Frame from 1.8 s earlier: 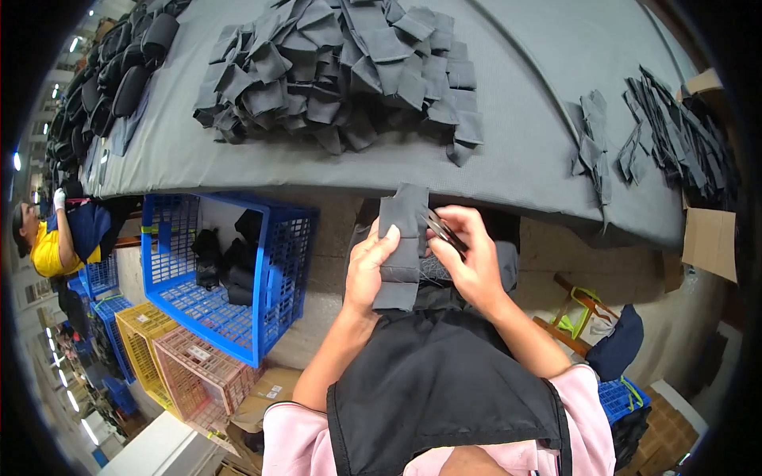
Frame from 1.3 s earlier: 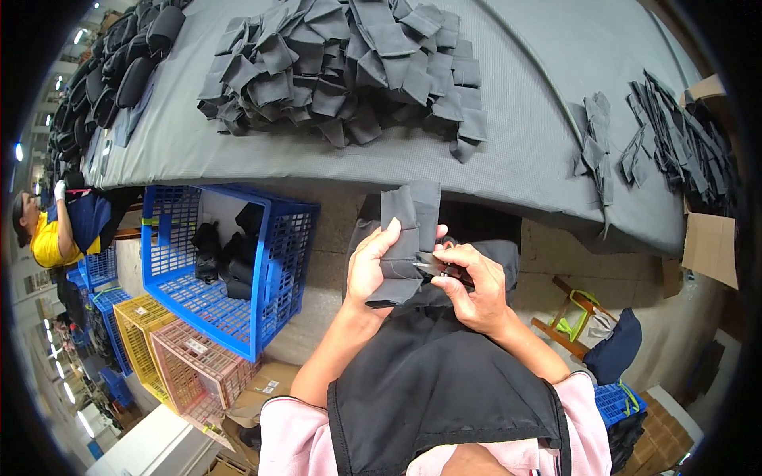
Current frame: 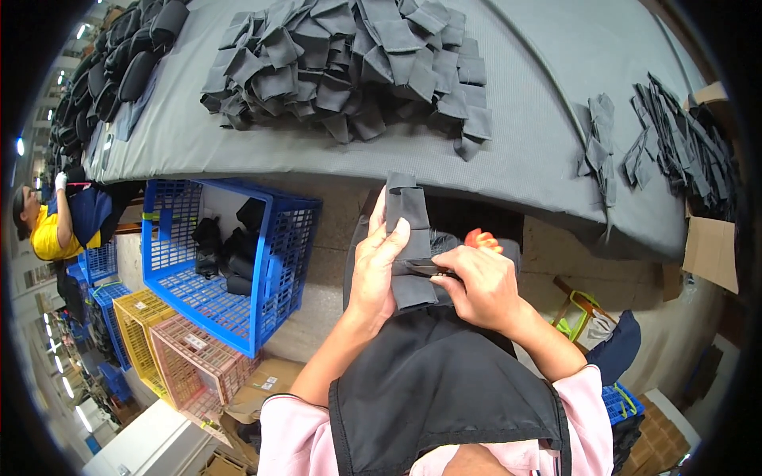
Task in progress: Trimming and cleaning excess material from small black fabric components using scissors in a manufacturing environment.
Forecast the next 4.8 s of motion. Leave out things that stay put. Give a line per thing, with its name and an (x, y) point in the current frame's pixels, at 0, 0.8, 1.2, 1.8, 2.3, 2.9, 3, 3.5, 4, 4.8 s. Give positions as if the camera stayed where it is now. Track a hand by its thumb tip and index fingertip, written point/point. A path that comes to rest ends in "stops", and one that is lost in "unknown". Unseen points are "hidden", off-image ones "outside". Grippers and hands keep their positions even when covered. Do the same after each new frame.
dark grey looped fabric strap: (410, 242) (415, 244) (416, 243) (412, 245) (404, 241) (406, 236) (398, 240) (403, 202) (402, 209) (412, 214)
thread snips with orange cord: (431, 269) (437, 271) (432, 269) (455, 268) (442, 271) (457, 233) (489, 261) (443, 214) (444, 208) (443, 196)
left hand: (401, 221)/(410, 205) (406, 222)/(419, 211) (406, 221)/(421, 210) (404, 222)/(423, 211) (386, 218)/(417, 207) (400, 225)/(412, 201) (400, 240)/(415, 204) (391, 245)/(355, 139) (386, 196)/(381, 163) (396, 212)/(384, 173)
right hand: (438, 279)/(443, 262) (439, 279)/(448, 268) (435, 280)/(444, 265) (451, 278)/(458, 265) (438, 281)/(445, 261) (434, 235)/(440, 232) (460, 259)/(455, 257) (418, 232)/(414, 217) (423, 218)/(418, 215) (414, 217)/(423, 203)

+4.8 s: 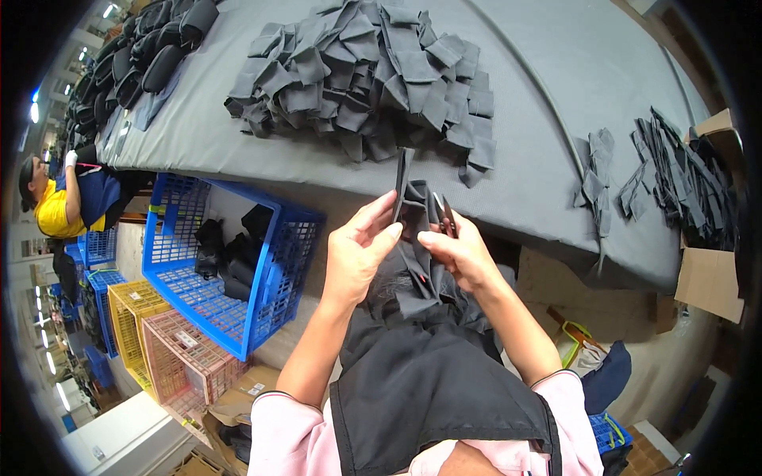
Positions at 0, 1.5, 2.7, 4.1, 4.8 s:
dark grey looped fabric strap: (416, 232) (426, 206) (218, 42) hidden hidden
thread snips with orange cord: (445, 218) (460, 200) (473, 215) (508, 250) (600, 216)
left hand: (401, 229)/(393, 192) (392, 223)/(395, 203) (195, 33)/(222, 35) (407, 262)/(402, 239) (406, 260)/(401, 241)
right hand: (417, 234)/(427, 223) (441, 216)/(445, 213) (453, 222)/(444, 222) (493, 255)/(484, 262) (590, 212)/(600, 209)

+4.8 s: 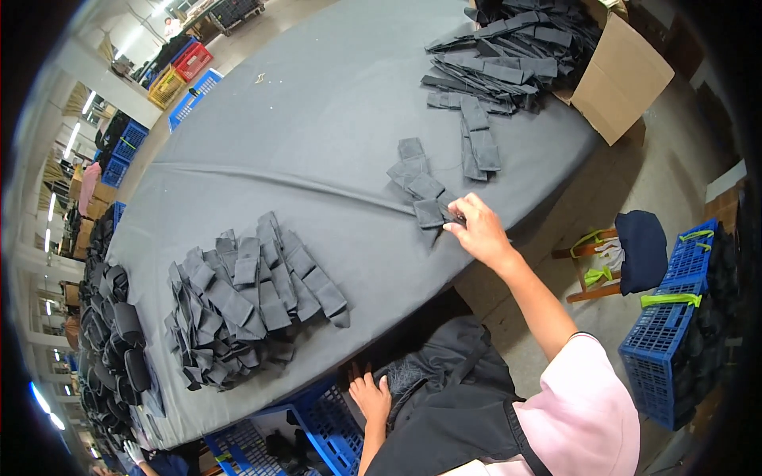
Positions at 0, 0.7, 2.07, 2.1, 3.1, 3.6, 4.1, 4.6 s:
dark grey looped fabric strap: (423, 187) (434, 166) (355, 352) (356, 352) (379, 353) (382, 352) (382, 357) (398, 367)
thread snips with orange cord: (458, 218) hidden (384, 357) (384, 357) (400, 355) (409, 347) (409, 344) (426, 351)
left hand: (386, 378)/(370, 370) (382, 380)/(367, 370) (371, 370)/(355, 349) (371, 370)/(354, 350) (383, 371)/(362, 350) (381, 371)/(368, 353) (385, 369)/(385, 354) (383, 369)/(385, 355)
right hand: (447, 227)/(453, 213) (459, 207)/(471, 180) (383, 382)/(378, 360) (383, 381)/(379, 360) (395, 377)/(391, 358) (401, 368)/(399, 355) (397, 365)/(398, 356) (416, 373)/(419, 365)

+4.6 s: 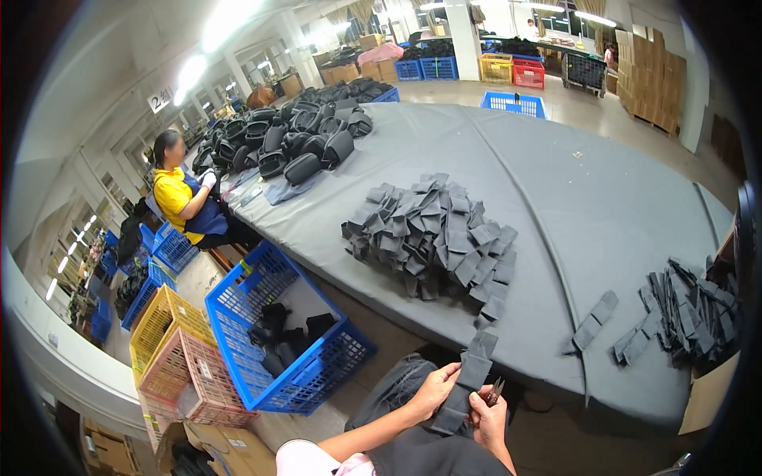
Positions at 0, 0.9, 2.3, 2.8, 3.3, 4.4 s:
dark grey looped fabric strap: (468, 381) (464, 417) (479, 400) (453, 376) (442, 364) (460, 379)
thread snips with orange cord: (494, 393) (497, 428) (503, 418) (477, 385) (490, 383) (486, 372)
left hand: (462, 370)/(471, 367) (466, 394)/(476, 383) (472, 403)/(480, 397) (449, 372)/(454, 364) (433, 357)/(442, 352) (450, 366)/(457, 357)
right hand: (472, 395)/(479, 395) (470, 431)/(474, 414) (480, 414)/(488, 399) (460, 384)/(461, 372) (474, 380)/(470, 371) (477, 384)/(475, 360)

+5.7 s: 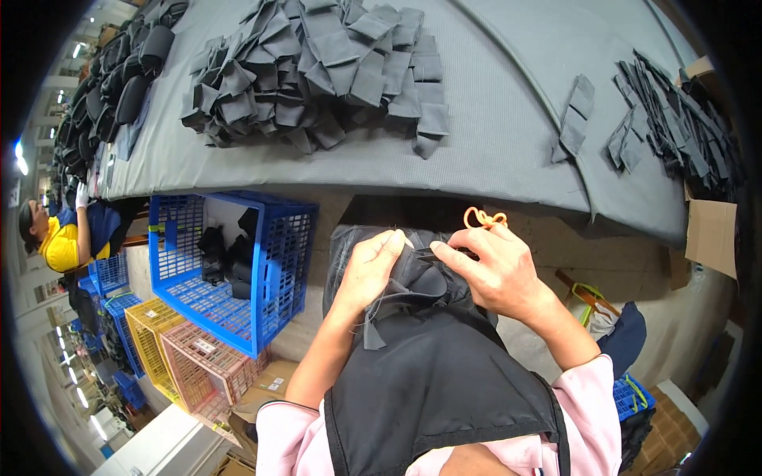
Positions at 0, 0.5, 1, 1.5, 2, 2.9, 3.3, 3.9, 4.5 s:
thread snips with orange cord: (448, 252) (444, 268) (439, 260) (440, 273) (442, 272) (446, 272) (437, 270) (456, 264) (452, 267)
left hand: (400, 234)/(410, 252) (407, 245)/(412, 262) (401, 235)/(410, 254) (404, 243)/(412, 262) (408, 245)/(410, 265) (407, 247)/(414, 264) (409, 251)/(415, 265) (405, 245)/(413, 263) (423, 270)/(410, 257)
right hand: (463, 262)/(443, 249) (450, 285)/(439, 260) (461, 271)/(454, 250) (456, 282)/(446, 265) (451, 286)/(443, 266) (456, 282)/(453, 264) (449, 280)/(445, 259) (456, 274)/(458, 256) (431, 281)/(433, 274)

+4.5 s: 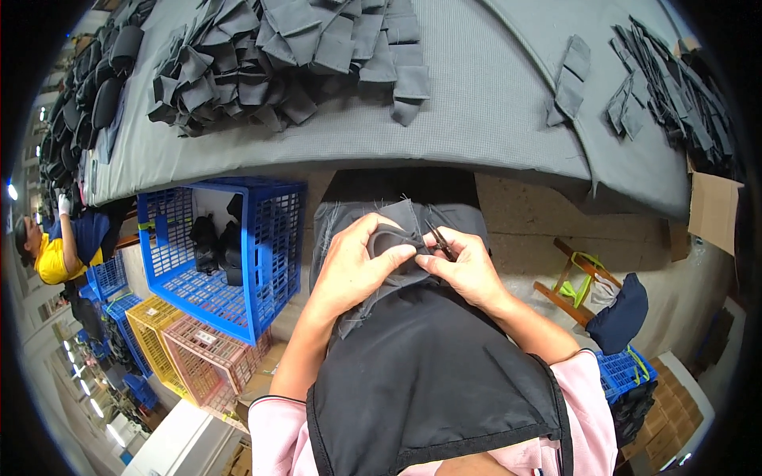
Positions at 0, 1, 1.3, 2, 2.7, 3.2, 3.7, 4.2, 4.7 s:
dark grey looped fabric strap: (395, 250) (405, 269) (408, 272) (403, 276) (411, 254) (395, 253) (389, 262) (390, 268) (390, 270)
thread snips with orange cord: (442, 243) (453, 260) (445, 265) (453, 260) (456, 230) (442, 236) (421, 260) stops
left hand: (409, 248)/(394, 234) (414, 241)/(412, 237) (416, 248)/(410, 246) (417, 250)/(408, 251) (407, 246)/(413, 236) (389, 212)/(394, 233) (393, 218)/(394, 244) (402, 221)/(402, 249) (401, 223)/(402, 251)
right hand: (419, 259)/(421, 251) (460, 268)/(458, 237) (463, 275)/(450, 255) (463, 270)/(457, 249) (445, 244)/(450, 224) (444, 249)/(448, 224) (434, 268)/(433, 250) (439, 273)/(439, 255) (439, 268)/(432, 251)

